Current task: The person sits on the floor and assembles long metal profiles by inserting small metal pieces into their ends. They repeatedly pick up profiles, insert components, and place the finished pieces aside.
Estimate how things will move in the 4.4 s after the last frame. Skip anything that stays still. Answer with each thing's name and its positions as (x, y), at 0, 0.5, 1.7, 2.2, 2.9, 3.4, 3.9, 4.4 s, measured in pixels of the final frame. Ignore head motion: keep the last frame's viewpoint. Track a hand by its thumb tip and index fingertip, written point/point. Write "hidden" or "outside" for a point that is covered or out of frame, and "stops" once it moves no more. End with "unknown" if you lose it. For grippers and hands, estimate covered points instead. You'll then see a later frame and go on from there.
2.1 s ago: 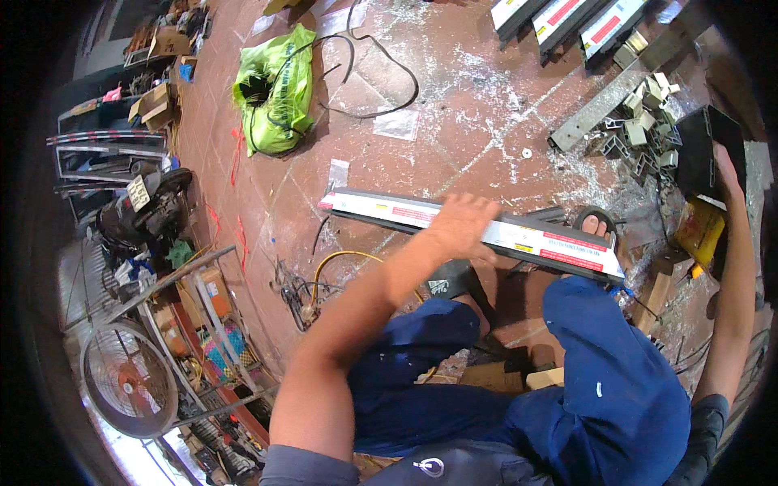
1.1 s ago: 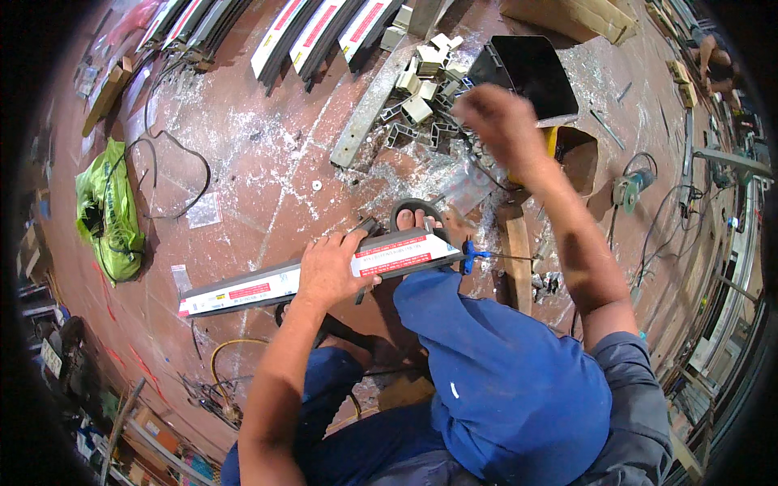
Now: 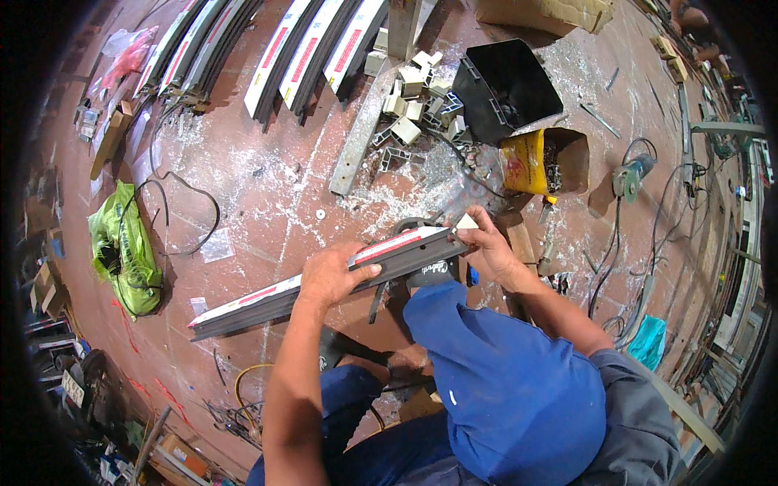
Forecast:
long metal profile with white and red film: (326, 278) (327, 279) (326, 276) (308, 259) (314, 269) (311, 277) stops
small metal corner bracket: (466, 225) (460, 222) (446, 221) hidden hidden hidden hidden hidden
left hand: (377, 271)/(365, 250) (378, 269)/(362, 251) (371, 262)/(361, 241) (355, 240)/(337, 214) (363, 259)/(350, 222) (376, 262)/(350, 221) (426, 262)/(415, 246) (420, 245)/(422, 243)
right hand: (459, 232)/(464, 213) (464, 219)/(476, 224) (456, 217)/(440, 214) (405, 194)/(409, 189) (421, 203)/(416, 202) (571, 162)/(570, 158) (553, 161)/(552, 161) (563, 150)/(561, 144)

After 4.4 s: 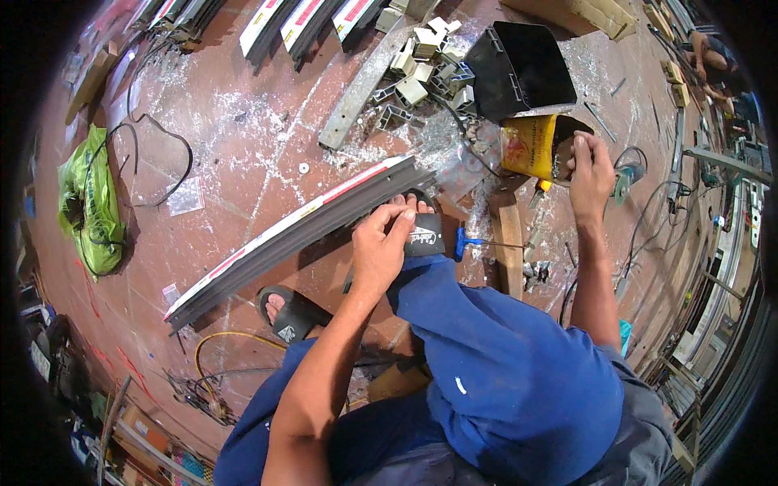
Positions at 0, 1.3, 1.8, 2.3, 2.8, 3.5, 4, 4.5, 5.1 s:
long metal profile with white and red film: (289, 237) (289, 237) (289, 237) (289, 237) (286, 238) (276, 242) (276, 243) (276, 241) (270, 246)
blue T-handle hex key: (463, 242) (493, 200) (468, 236) (527, 164) (513, 151) (453, 184) (425, 196) (408, 204) (400, 198)
left hand: (410, 213)/(411, 211) (385, 202)/(404, 198) (382, 203)/(400, 199) (399, 212)/(376, 181) (340, 224)/(328, 190) (342, 219)/(332, 189) (343, 215)/(331, 187) (343, 217)/(333, 186) (337, 219)/(334, 185)
right hand: (569, 140)/(566, 134) (435, 221)/(434, 208) (424, 236)/(418, 227) (448, 171)/(444, 168) (432, 150)/(432, 147) (400, 186)/(399, 181) (390, 185)/(393, 175) (408, 190)/(398, 158) (407, 208)/(394, 177)

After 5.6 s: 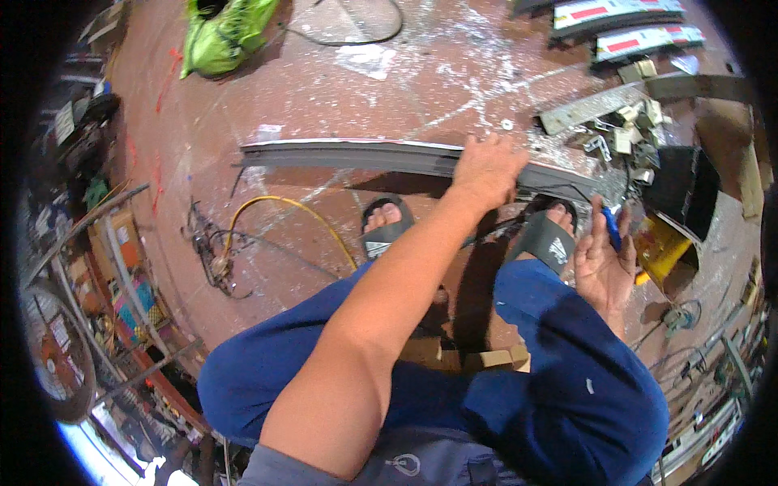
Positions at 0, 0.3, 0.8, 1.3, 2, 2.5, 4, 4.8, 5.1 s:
long metal profile with white and red film: (419, 159) (416, 161) (433, 166) (438, 134) (558, 38) outside hidden hidden hidden
long metal profile with white and red film: (567, 6) (567, 6) (567, 6) (567, 6) (567, 6) (567, 6) outside (533, 189) (490, 206)
blue T-handle hex key: (609, 224) (578, 224) (619, 230) (602, 251) (580, 276) stops
left hand: (502, 192)/(517, 159) (500, 186)/(513, 163) (406, 190)/(431, 145) (325, 171)/(320, 165) (397, 162)/(380, 67) outside outside (291, 213)/(280, 179) (315, 202)/(311, 167)
right hand: (626, 236)/(622, 204) (588, 253)/(576, 213) (604, 252)/(596, 236) (567, 255)/(577, 237) (563, 30)/(541, 36) (572, 36)/(563, 48) (567, 129)/(572, 108) (651, 191)/(652, 194) (629, 166)/(623, 168)

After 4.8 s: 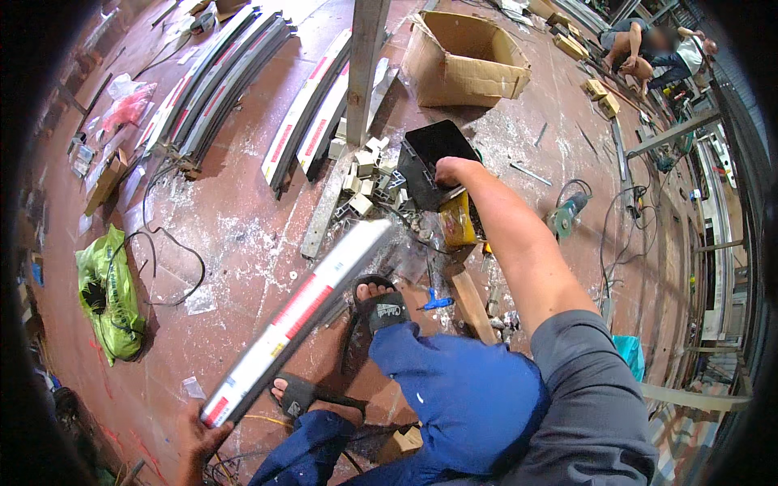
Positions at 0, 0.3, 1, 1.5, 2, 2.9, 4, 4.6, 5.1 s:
long metal profile with white and red film: (301, 313) (310, 337) (312, 326) (304, 342) (303, 341) (302, 338) (306, 345) (314, 340) (314, 340)
small metal corner bracket: hidden hidden hidden (409, 170) (418, 161) (396, 289) stops
left hand: (222, 440)/(200, 425) (234, 426)/(214, 407) (334, 343)/(309, 313) (326, 355)/(306, 325) (328, 353)/(307, 325) (320, 352)/(301, 330) (320, 355)/(295, 329) stops
right hand: (417, 189)/(421, 189) (382, 201)/(383, 206) (414, 169)/(414, 164) (414, 167)/(410, 160) (419, 154)/(419, 154) (403, 287)/(409, 284) (398, 284)/(405, 286) stops

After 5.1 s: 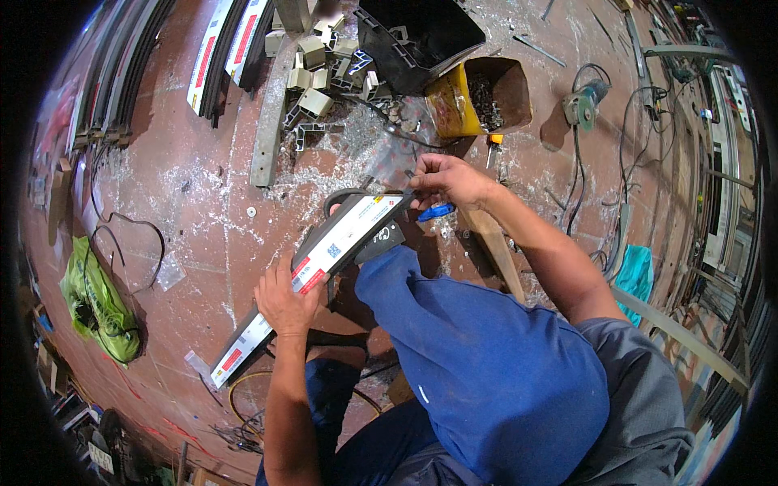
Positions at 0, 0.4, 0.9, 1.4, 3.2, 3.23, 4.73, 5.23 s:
long metal profile with white and red film: (304, 282) (304, 282) (304, 282) (304, 281) (303, 307) (303, 308) (301, 299) (304, 291)
small metal corner bracket: (411, 183) (411, 183) (408, 185) (405, 190) (386, 219) (386, 220) (391, 207) (390, 211)
left hand: (324, 278)/(289, 252) (325, 277)/(287, 253) (323, 278)/(288, 251) (323, 277)/(288, 251) (330, 303)/(303, 276) (330, 303)/(303, 276) (329, 295)/(302, 270) (327, 297)/(301, 274)
right hand: (412, 180)/(421, 179) (410, 181)/(419, 179) (409, 188)/(420, 191) (402, 212)/(420, 195) (405, 224)/(404, 217) (405, 225)/(404, 218) (436, 215)/(435, 200) (453, 218)/(453, 202)

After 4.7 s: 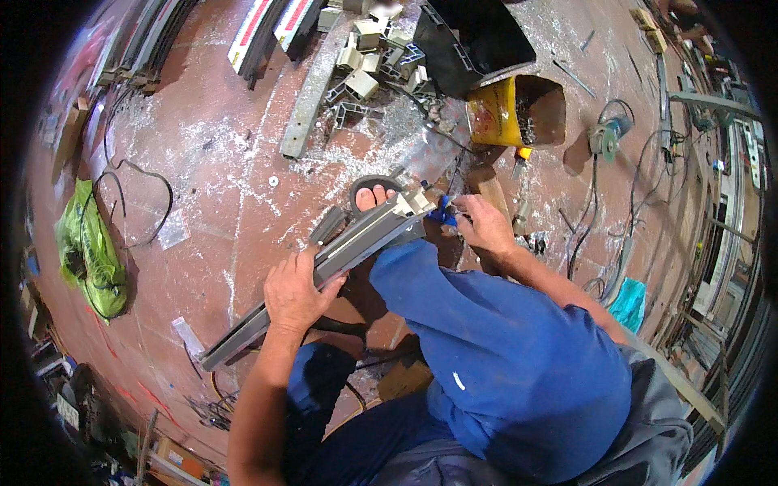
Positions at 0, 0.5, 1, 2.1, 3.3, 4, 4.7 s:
long metal profile with white and red film: (309, 279) (314, 272) (315, 274) (334, 258) (282, 261) (295, 272) (305, 282)
small metal corner bracket: hidden hidden hidden hidden (410, 145) (398, 177) (397, 185)
wooden block: (491, 197) (491, 197) (495, 213) (486, 196) stops
left hand: (338, 280)/(314, 250) (335, 282)/(313, 254) (338, 280)/(314, 251) (280, 325)/(270, 292) (225, 290)/(238, 285) (313, 288)/(284, 251) (332, 291)/(314, 244)
right hand: (455, 217)/(456, 202) (470, 223)/(472, 207) (484, 240)/(508, 222) (478, 229)/(504, 210) (411, 149)/(412, 136) (404, 176)/(397, 172) (405, 181)/(404, 182)

